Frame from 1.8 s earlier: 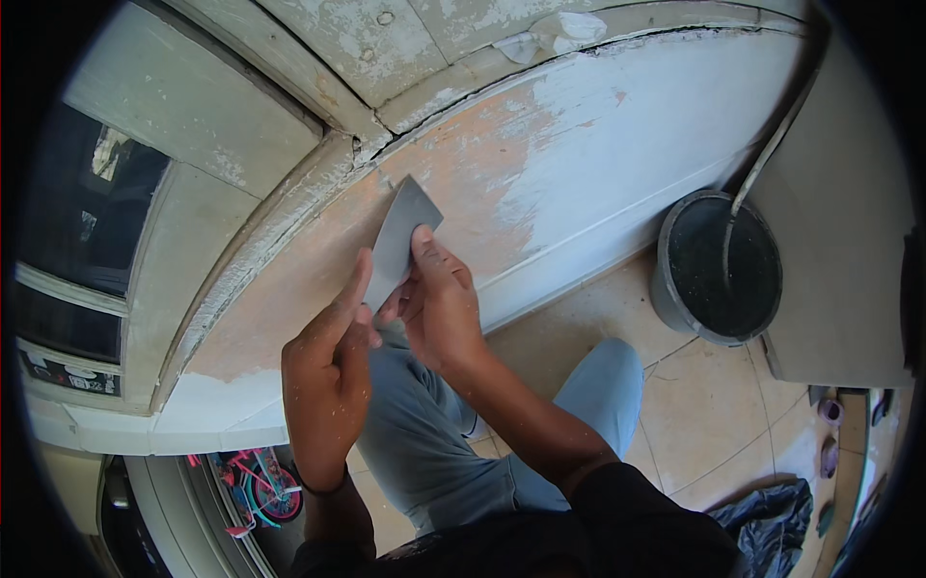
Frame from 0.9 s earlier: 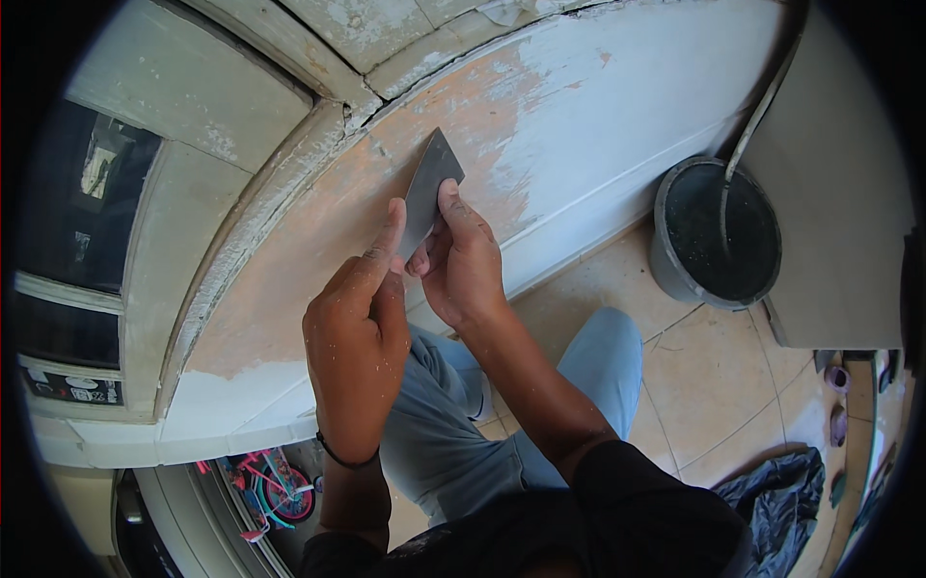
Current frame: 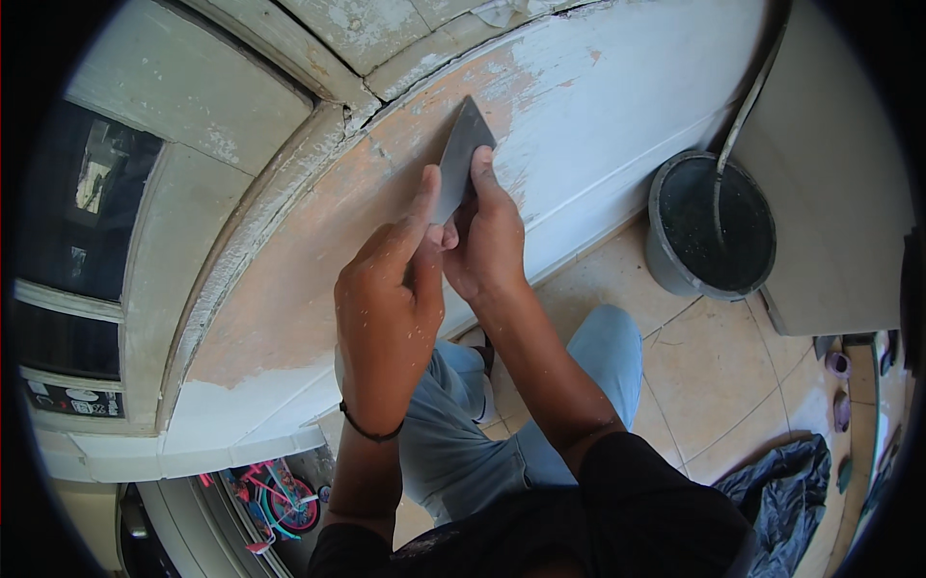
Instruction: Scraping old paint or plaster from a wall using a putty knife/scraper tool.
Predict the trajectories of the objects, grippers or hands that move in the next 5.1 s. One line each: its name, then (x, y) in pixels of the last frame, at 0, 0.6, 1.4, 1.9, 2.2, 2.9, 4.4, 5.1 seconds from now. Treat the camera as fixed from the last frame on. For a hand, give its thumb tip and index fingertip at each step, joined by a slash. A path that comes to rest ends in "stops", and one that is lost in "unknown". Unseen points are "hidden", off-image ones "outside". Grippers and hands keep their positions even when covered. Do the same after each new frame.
metal putty knife with cream handle: (454, 179) (446, 195) (482, 188) (491, 167) (477, 180) (454, 209) (267, 324) (245, 352)
left hand: (429, 239)/(431, 177) (420, 257)/(427, 188) (467, 258)/(458, 190) (180, 300)/(143, 289) (184, 290)/(145, 280) (185, 288)/(147, 281) (153, 411)/(133, 408) (157, 408)/(135, 411)
right hand: (485, 156)/(442, 186) (473, 164)/(436, 186) (509, 139)/(473, 160) (516, 107)/(496, 133) (489, 128)/(474, 154) (476, 150)/(457, 176) (250, 336)/(264, 305) (233, 355)/(239, 332)

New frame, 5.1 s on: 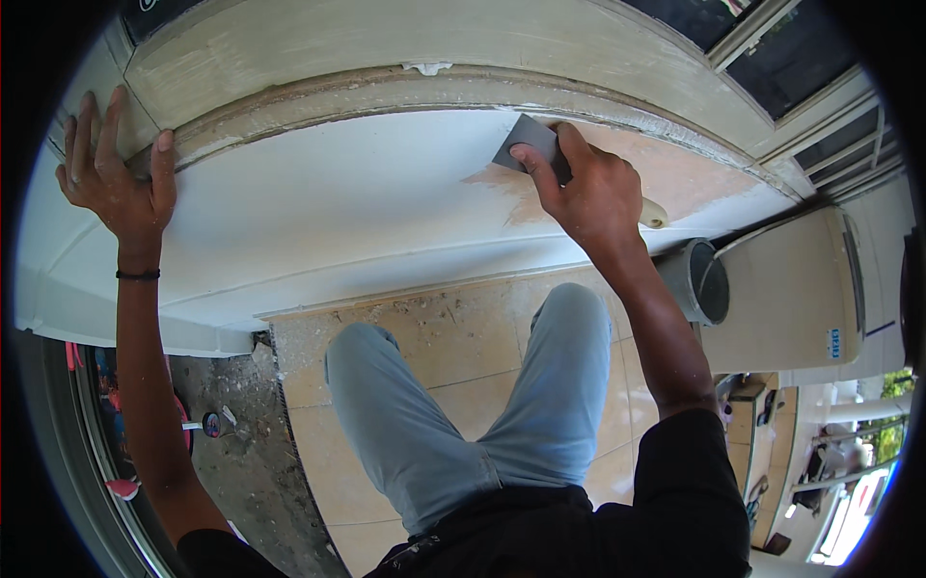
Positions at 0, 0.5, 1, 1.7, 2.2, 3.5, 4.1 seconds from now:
metal putty knife with cream handle: (561, 165) (562, 164) (551, 202) hidden hidden hidden hidden
left hand: (168, 125)/(122, 90) (177, 123)/(132, 81) (200, 179)/(165, 123) unknown
right hand: (521, 152)/(556, 141) (528, 153)/(562, 149) (546, 219)/(546, 187) unknown

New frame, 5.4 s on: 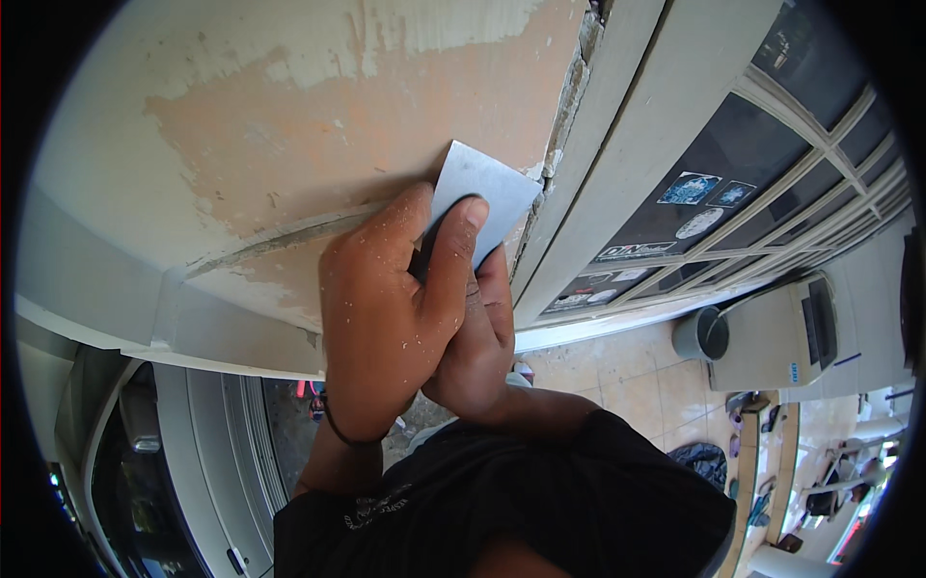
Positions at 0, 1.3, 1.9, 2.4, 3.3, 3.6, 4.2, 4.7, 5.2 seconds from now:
metal putty knife with cream handle: (460, 224) (470, 250) (482, 248) (483, 203) (568, 167) (572, 159) (563, 157) (561, 154) (549, 151)
left hand: (473, 209)/(445, 244) (470, 216)/(460, 219) (463, 222)/(472, 225) (456, 176)/(454, 159) (524, 246)/(548, 132) (533, 244)/(541, 122) (510, 216)/(533, 100) (504, 206)/(517, 96) (497, 199)/(514, 98)
right hand: (468, 258)/(462, 196) (466, 254)/(454, 204) (489, 266)/(474, 224) (501, 196)/(476, 163) (575, 123)/(578, 137) (582, 109)/(571, 111) (570, 90)/(561, 110) (544, 93)/(551, 127) (542, 88)/(550, 120)

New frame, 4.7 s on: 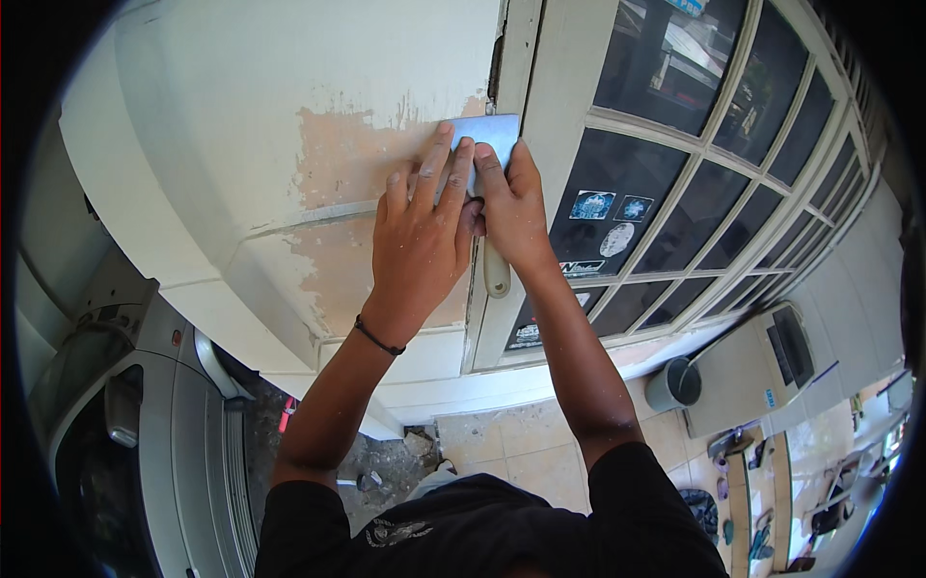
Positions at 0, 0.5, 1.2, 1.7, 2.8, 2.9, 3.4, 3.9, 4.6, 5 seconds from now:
metal putty knife with cream handle: (489, 176) (484, 176) (481, 180) (484, 173) (510, 144) (511, 155) (518, 122) (520, 158) (533, 161) (498, 176)
left hand: (460, 206)/(464, 145) (456, 204)/(463, 146) (465, 212)/(466, 148) (471, 206)/(469, 137) (493, 171)/(489, 96) (496, 188)/(489, 117) (503, 167)/(496, 93) (503, 185)/(496, 117) (516, 198)/(515, 125) (485, 208)/(471, 137)
right hand: (480, 145)/(487, 166) (479, 143)/(487, 163) (485, 143)/(479, 156) (494, 133)/(488, 146) (518, 97)/(510, 119) (517, 110)/(515, 130) (524, 89)/(524, 114) (527, 107)/(525, 131) (541, 123)/(542, 142) (508, 135)/(498, 138)

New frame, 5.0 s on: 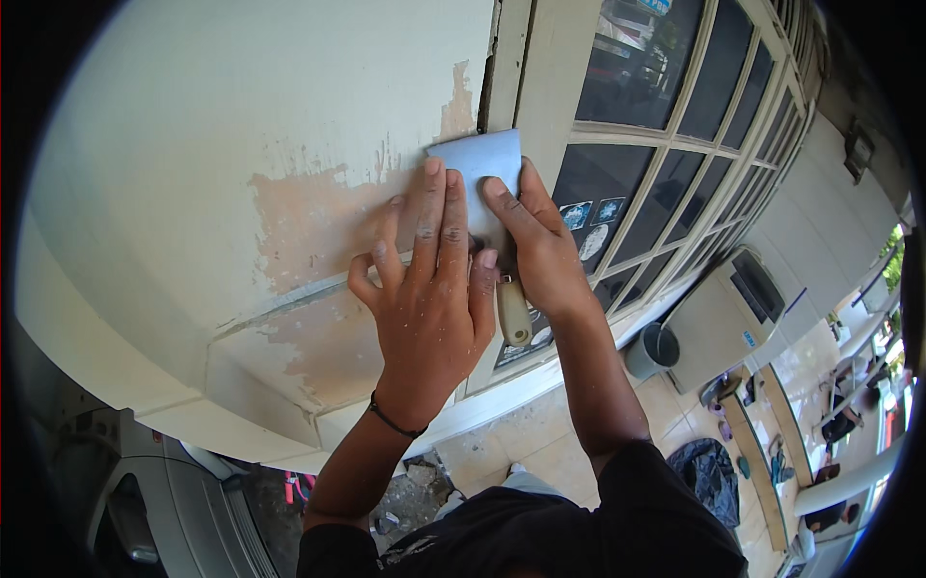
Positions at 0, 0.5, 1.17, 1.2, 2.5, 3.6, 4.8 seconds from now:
metal putty knife with cream handle: (489, 220) (453, 205) (463, 203) (462, 207) (453, 172) (492, 187) (508, 135)
left hand: (481, 257)/(453, 181) (447, 234)/(420, 149) (459, 227)/(427, 143) (461, 235)/(428, 156) (453, 191)/(419, 107) (480, 216)/(463, 133) (493, 170)/(486, 85)
right hand: (494, 172)/(478, 174) (460, 142)/(438, 175) (467, 124)/(444, 156) (464, 131)/(445, 161) (465, 101)/(446, 141) (495, 140)/(476, 147) (509, 90)/(495, 107)

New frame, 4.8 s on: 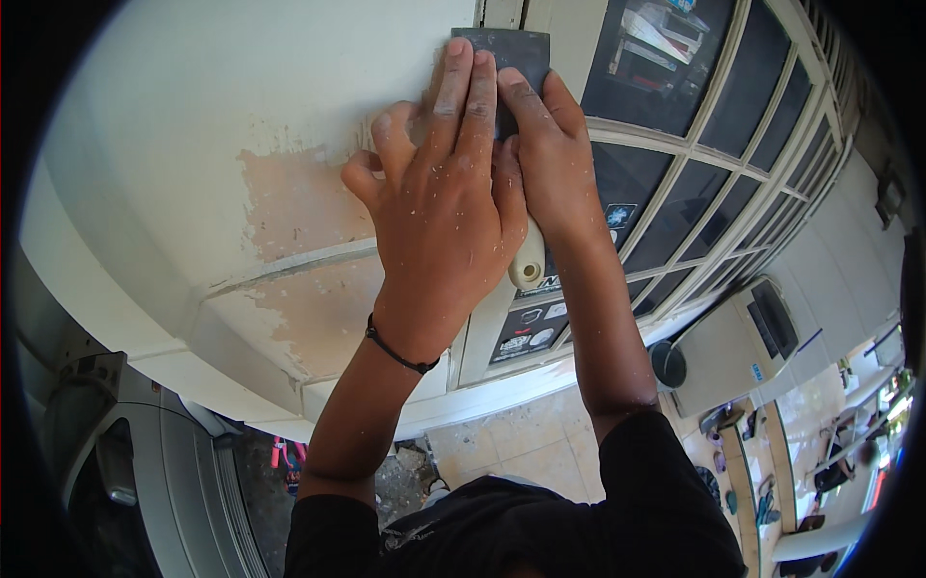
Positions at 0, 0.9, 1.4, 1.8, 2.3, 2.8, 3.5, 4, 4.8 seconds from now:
metal putty knife with cream handle: (506, 127) (497, 128) (506, 150) (513, 137) (507, 134) (504, 137) (495, 122) (490, 132) (461, 197)
left hand: (488, 161)/(484, 74) (481, 165)/(473, 78) (488, 176)/(482, 93) (502, 156)/(488, 70) (489, 149)/(485, 63) (490, 148)/(487, 61) (482, 143)/(479, 54) (471, 162)/(467, 66) (447, 220)/(430, 144)
right hand: (512, 81)/(500, 98) (495, 91)/(493, 115) (506, 90)/(497, 116) (510, 79)/(501, 105) (511, 77)/(507, 112) (506, 79)/(503, 107) (498, 62)/(500, 97) (492, 77)/(491, 103) (471, 152)/(461, 156)

